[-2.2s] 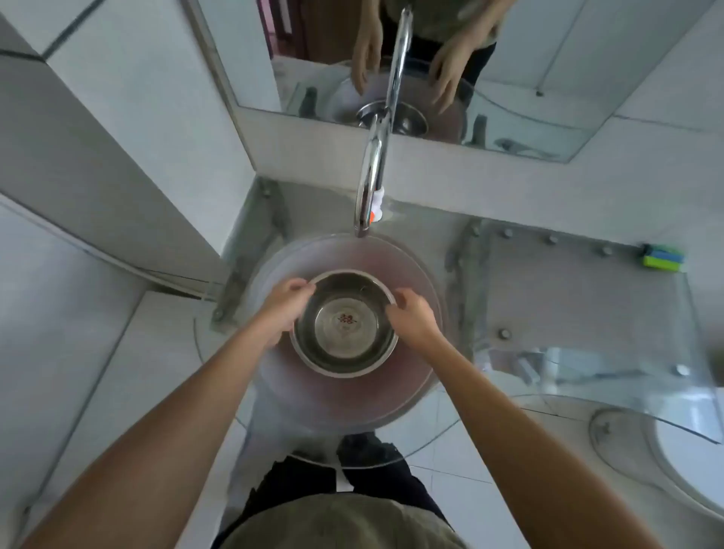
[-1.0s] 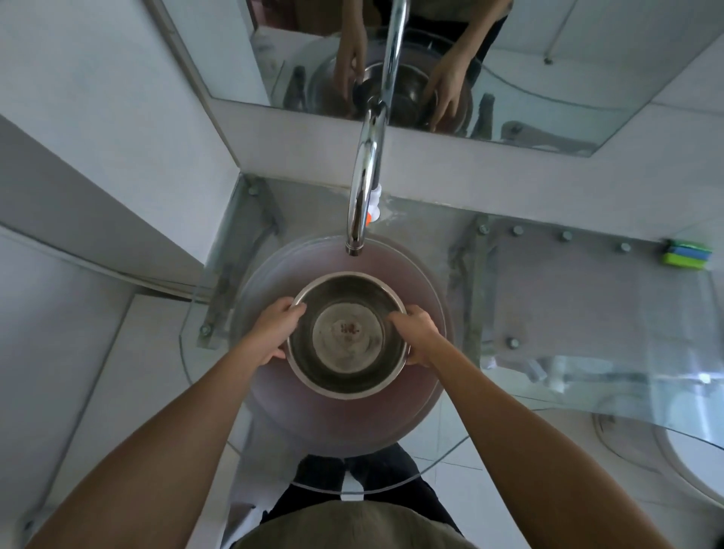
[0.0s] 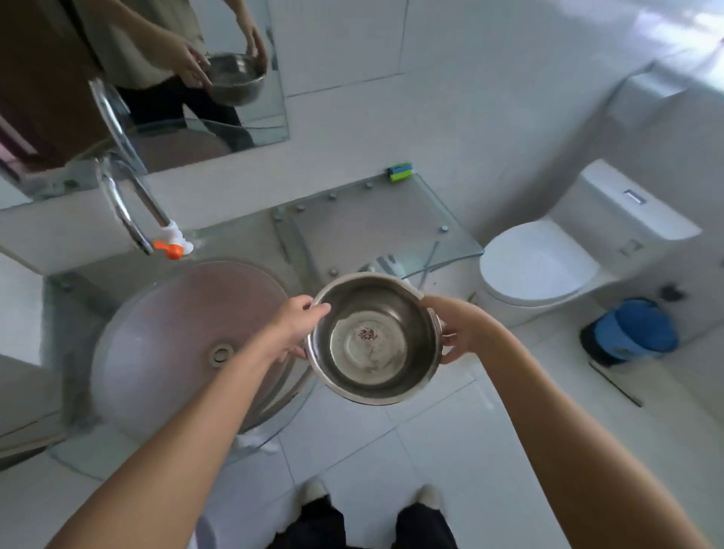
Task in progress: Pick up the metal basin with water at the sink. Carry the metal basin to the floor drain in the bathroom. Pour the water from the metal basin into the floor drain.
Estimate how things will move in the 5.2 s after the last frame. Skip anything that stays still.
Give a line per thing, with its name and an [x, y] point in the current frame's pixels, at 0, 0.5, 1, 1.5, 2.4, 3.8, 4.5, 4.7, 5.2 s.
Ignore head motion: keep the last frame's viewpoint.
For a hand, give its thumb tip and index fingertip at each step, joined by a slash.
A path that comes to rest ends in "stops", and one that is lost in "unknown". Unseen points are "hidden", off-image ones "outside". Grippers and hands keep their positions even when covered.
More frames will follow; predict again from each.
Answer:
stainless steel basin: [372, 338] [539, 360] [557, 313] [529, 280] [474, 317] [421, 325] stops
left hand: [327, 306]/[328, 313] [497, 328]/[477, 324] [526, 288]/[499, 281] [504, 268]/[482, 267] [454, 324]/[444, 320] [402, 329]/[400, 326] [397, 331]/[395, 328] stops
right hand: [416, 314]/[420, 322] [586, 339]/[583, 345] [601, 303]/[593, 307] [560, 264]/[550, 267] [485, 296]/[477, 297] [429, 312]/[429, 314] stops

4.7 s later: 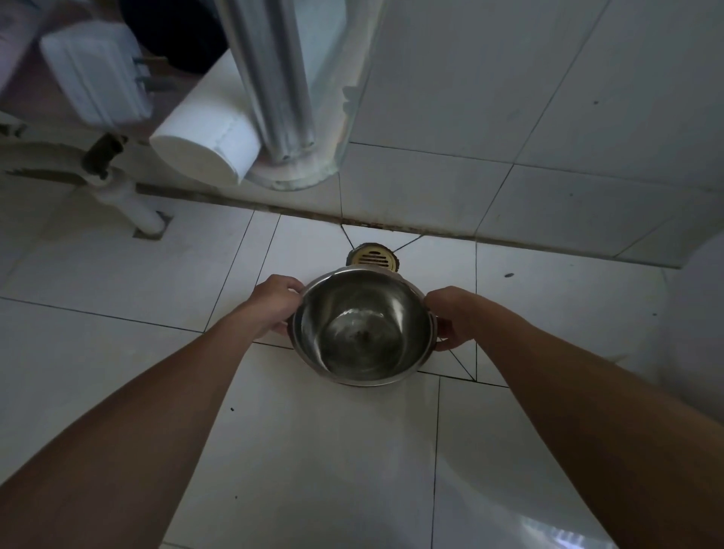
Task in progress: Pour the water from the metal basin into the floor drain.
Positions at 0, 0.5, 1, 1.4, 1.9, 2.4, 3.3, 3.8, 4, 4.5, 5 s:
stainless steel basin: [362, 326] [363, 323] [361, 322] [359, 321] [355, 319] [354, 319] [348, 302] [346, 297] [345, 295] [346, 288] [346, 281]
left hand: [302, 305]/[310, 295] [301, 298]/[312, 296] [299, 297]/[310, 294] [299, 292]/[309, 292] [291, 289]/[303, 292] [288, 288]/[299, 289] [289, 260]/[291, 258] [288, 253]/[290, 249] [288, 249]/[288, 241] [287, 239]/[280, 235] [288, 230]/[279, 226]
right hand: [419, 318]/[421, 322] [423, 316]/[424, 320] [418, 315]/[419, 320] [419, 312]/[418, 317] [421, 316]/[418, 318] [419, 313]/[416, 314] [414, 309]/[412, 311] [418, 303]/[415, 304] [418, 302]/[414, 303] [416, 298]/[412, 300] [418, 291]/[411, 293]

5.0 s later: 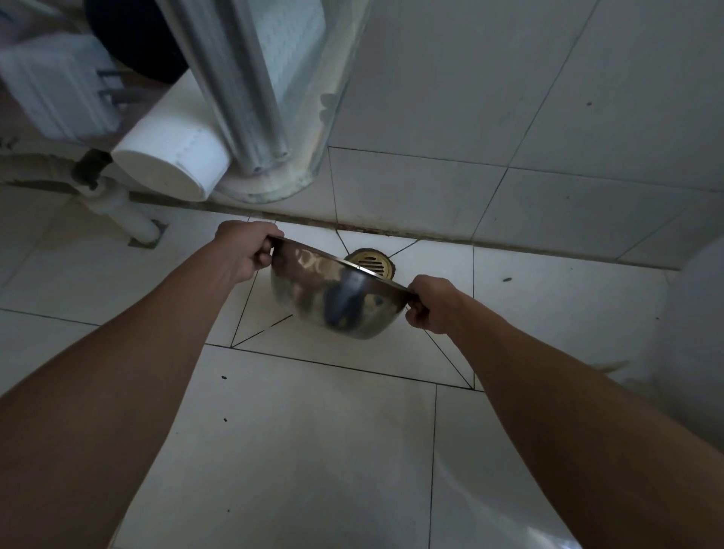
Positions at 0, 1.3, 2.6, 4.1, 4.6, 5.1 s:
stainless steel basin: [340, 290] [347, 274] [341, 287] [371, 198] [368, 243] [343, 285]
left hand: [281, 238]/[272, 235] [275, 227]/[271, 225] [273, 254]/[275, 260] [303, 227]/[295, 219] [295, 226]/[300, 223] [267, 265]/[273, 267]
right hand: [414, 300]/[407, 301] [424, 289]/[420, 285] [415, 290]/[413, 295] [459, 248]/[449, 235] [448, 260]/[441, 242] [420, 282]/[419, 280]

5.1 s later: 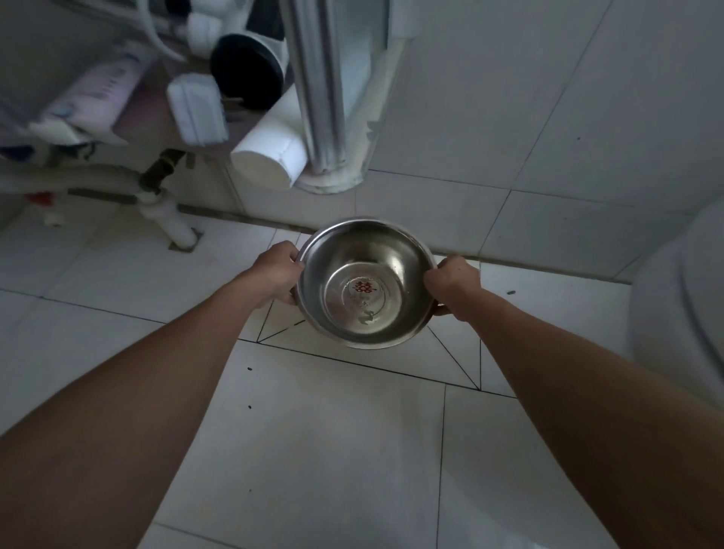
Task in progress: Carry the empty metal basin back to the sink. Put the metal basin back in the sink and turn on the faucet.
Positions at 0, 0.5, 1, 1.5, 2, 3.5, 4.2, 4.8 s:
stainless steel basin: [364, 283] [243, 316] hidden hidden hidden hidden hidden hidden
left hand: [300, 263]/[304, 266] [171, 296]/[186, 303] unknown
right hand: [432, 283]/[431, 282] [356, 297]/[355, 299] outside unknown

